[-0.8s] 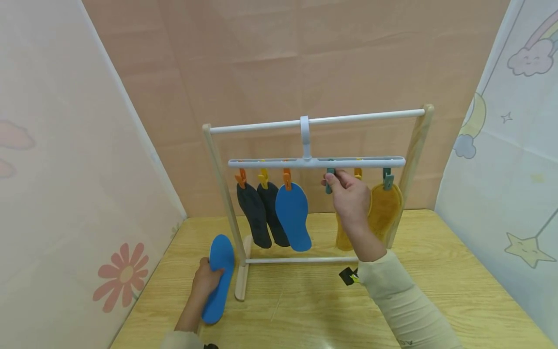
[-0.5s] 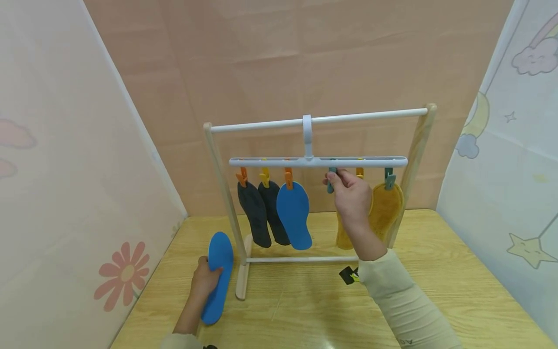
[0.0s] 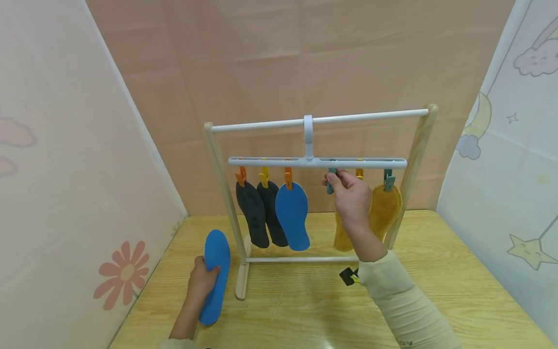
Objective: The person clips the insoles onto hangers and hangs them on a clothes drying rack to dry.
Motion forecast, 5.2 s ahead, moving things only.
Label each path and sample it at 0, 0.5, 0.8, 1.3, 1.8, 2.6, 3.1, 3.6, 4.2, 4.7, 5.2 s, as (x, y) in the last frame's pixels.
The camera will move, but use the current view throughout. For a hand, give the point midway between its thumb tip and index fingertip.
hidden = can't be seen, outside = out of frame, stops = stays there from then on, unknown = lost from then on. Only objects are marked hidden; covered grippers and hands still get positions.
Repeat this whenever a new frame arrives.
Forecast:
blue insole: (215, 277) (214, 276) (215, 275) (216, 274) (218, 272) (220, 266) (227, 265) (236, 262) (249, 260) (259, 258) (267, 256)
left hand: (212, 266) (210, 266) (211, 265) (212, 264) (213, 262) (216, 255) (223, 255) (234, 253) (247, 249) (259, 248) (268, 248)

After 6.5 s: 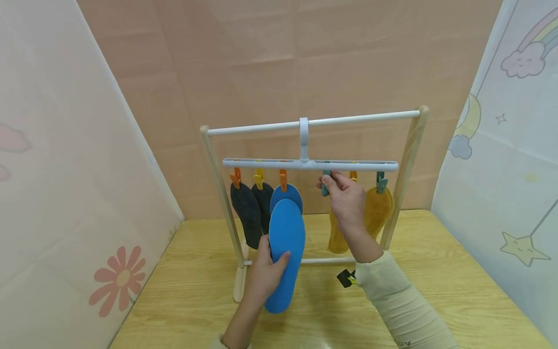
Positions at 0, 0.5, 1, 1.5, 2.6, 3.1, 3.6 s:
blue insole: (286, 256) (292, 254) (302, 253) (309, 253) (319, 250) stops
left hand: (287, 246) (294, 245) (305, 242) (312, 242) (321, 241) stops

